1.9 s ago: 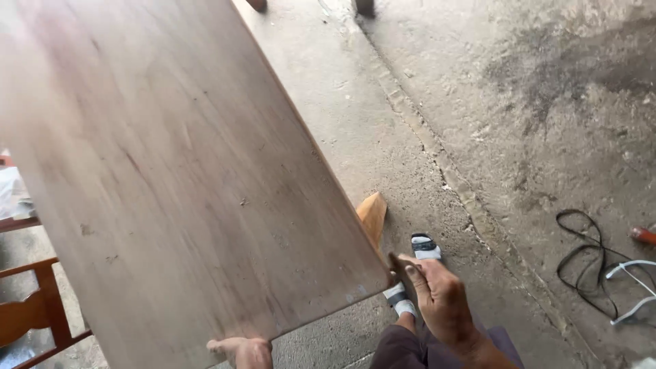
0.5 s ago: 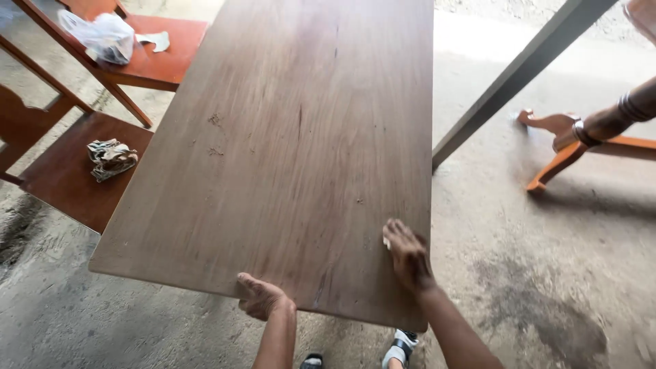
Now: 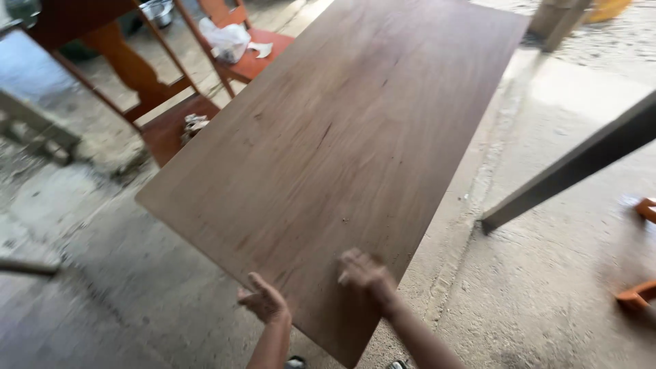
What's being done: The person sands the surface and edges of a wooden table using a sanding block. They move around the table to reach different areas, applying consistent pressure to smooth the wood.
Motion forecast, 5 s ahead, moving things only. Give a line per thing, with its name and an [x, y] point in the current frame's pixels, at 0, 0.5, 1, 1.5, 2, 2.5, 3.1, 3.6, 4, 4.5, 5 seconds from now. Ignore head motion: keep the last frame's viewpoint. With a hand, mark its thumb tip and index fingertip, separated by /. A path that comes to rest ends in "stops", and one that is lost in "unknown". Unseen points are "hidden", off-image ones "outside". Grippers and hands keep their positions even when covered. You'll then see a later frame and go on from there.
brown sandpaper pad: [359, 268] [361, 270] [332, 262] [294, 216] [282, 213] [261, 231] [239, 222] [245, 223] [235, 211] [229, 205] [229, 213]
left hand: [249, 269]/[237, 292] [272, 284]/[252, 302] [274, 285]/[258, 300] [280, 285]/[290, 295] [280, 282]/[290, 300] [273, 281]/[286, 295] [279, 282]/[288, 289] [283, 279]/[279, 295] [286, 280]/[279, 299] [288, 277]/[278, 297] [291, 276]/[283, 295]
right hand: [359, 272]/[339, 261] [371, 267]/[363, 258] [348, 250]/[336, 243] [292, 215]/[287, 219] [289, 226]/[273, 228] [263, 248]/[254, 250] [240, 234]/[232, 235] [240, 231]/[237, 232] [233, 221]/[229, 221] [225, 215]/[224, 215] [227, 227]/[220, 225]

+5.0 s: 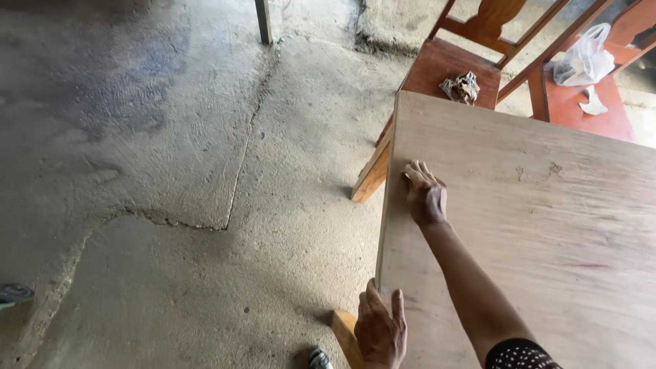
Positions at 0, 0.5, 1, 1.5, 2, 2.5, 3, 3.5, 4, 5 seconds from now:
brown sandpaper pad: [421, 180] [404, 193] [407, 181] [450, 188] [437, 198] [436, 186] [433, 185] [448, 203] [466, 222] [486, 247]
left hand: [397, 289]/[366, 280] [396, 287]/[366, 278] [388, 286]/[365, 281] [370, 284]/[357, 294] [375, 285]/[361, 298] [374, 282]/[359, 296] [372, 283]/[357, 297] [371, 284]/[357, 298] [370, 282]/[354, 294] [367, 276]/[353, 294]
right hand: [405, 185]/[403, 177] [391, 196]/[385, 191] [401, 183]/[395, 174] [435, 208]/[428, 190] [435, 202]/[418, 192] [417, 199]/[410, 188] [423, 197]/[420, 190] [436, 211]/[432, 208] [454, 221]/[449, 210] [480, 247]/[468, 237]

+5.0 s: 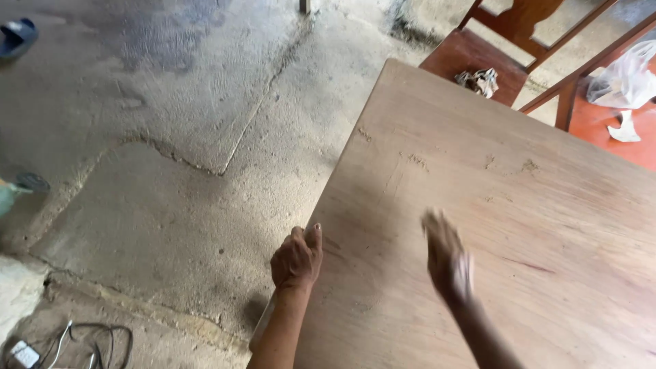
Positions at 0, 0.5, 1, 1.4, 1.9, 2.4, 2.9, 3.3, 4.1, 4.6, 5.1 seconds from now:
brown sandpaper pad: [439, 230] [393, 206] [384, 193] [385, 181] [395, 179] [401, 184] [401, 169] [519, 196] [383, 126] [422, 202] [455, 248]
left hand: [316, 227]/[303, 244] [319, 223]/[306, 239] [321, 223]/[309, 241] [325, 223]/[311, 238] [324, 225]/[310, 242] [324, 223]/[312, 242] [325, 224]/[312, 242] [324, 222]/[312, 238] [321, 219]/[306, 230] [327, 216]/[311, 230] [318, 246]/[301, 263]
right hand: [433, 228]/[424, 217] [378, 213]/[369, 191] [377, 197]/[366, 181] [378, 191]/[367, 174] [394, 192]/[382, 171] [404, 197]/[386, 177] [393, 173]/[387, 155] [500, 183]/[493, 171] [383, 136]/[371, 111] [414, 203]/[419, 183] [446, 247]/[440, 230]

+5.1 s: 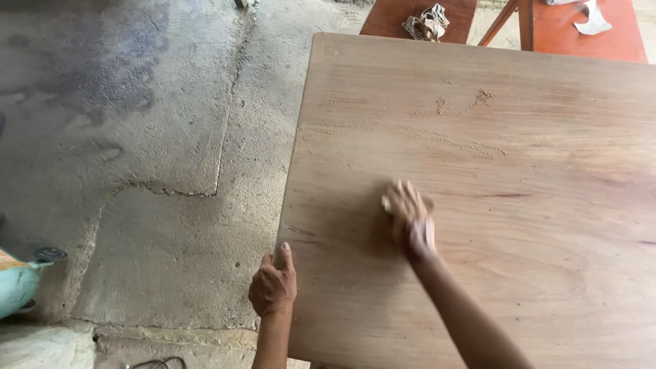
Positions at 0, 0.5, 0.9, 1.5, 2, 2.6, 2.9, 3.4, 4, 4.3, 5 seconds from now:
brown sandpaper pad: [407, 203] [398, 197] [396, 228] [356, 224] [468, 201] [441, 186] [422, 179] [386, 167] [424, 157] [392, 137] [321, 200]
left hand: [283, 246]/[279, 268] [319, 248]/[294, 224] [281, 223]/[275, 233] [278, 220]/[278, 232] [272, 219]/[272, 238] [278, 221]/[274, 240] [276, 221]/[271, 236] [278, 219]/[273, 235] [277, 216]/[271, 235] [280, 213]/[277, 235] [283, 213]/[278, 227]
right hand: [398, 206]/[389, 192] [391, 199]/[381, 188] [391, 223]/[383, 206] [350, 227]/[344, 204] [439, 212]/[428, 189] [437, 201]/[417, 185] [420, 191]/[401, 174] [395, 175]/[373, 164] [424, 170]/[403, 155] [391, 154]/[380, 137] [326, 213]/[308, 188]

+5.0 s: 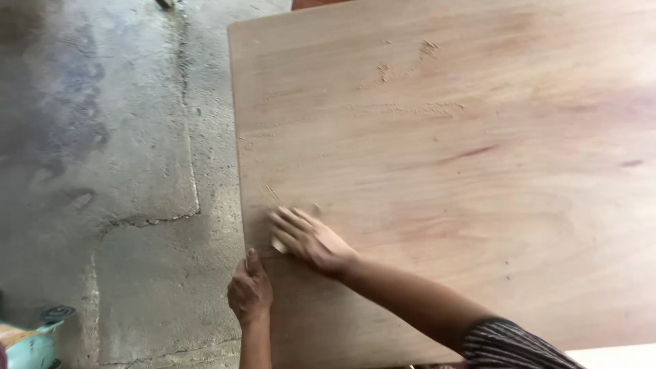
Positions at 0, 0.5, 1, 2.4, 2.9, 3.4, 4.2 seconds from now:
brown sandpaper pad: [292, 231] [318, 237] [345, 252] [378, 245] [421, 240] [434, 226] [324, 204]
left hand: [255, 252]/[257, 265] [258, 241]/[264, 257] [260, 242]/[266, 251] unknown
right hand: [300, 243]/[276, 221] [317, 247]/[312, 222] [369, 256]/[374, 235] [358, 244]/[369, 229] [405, 229]/[411, 222] [416, 216]/[431, 210] [333, 198]/[347, 189]

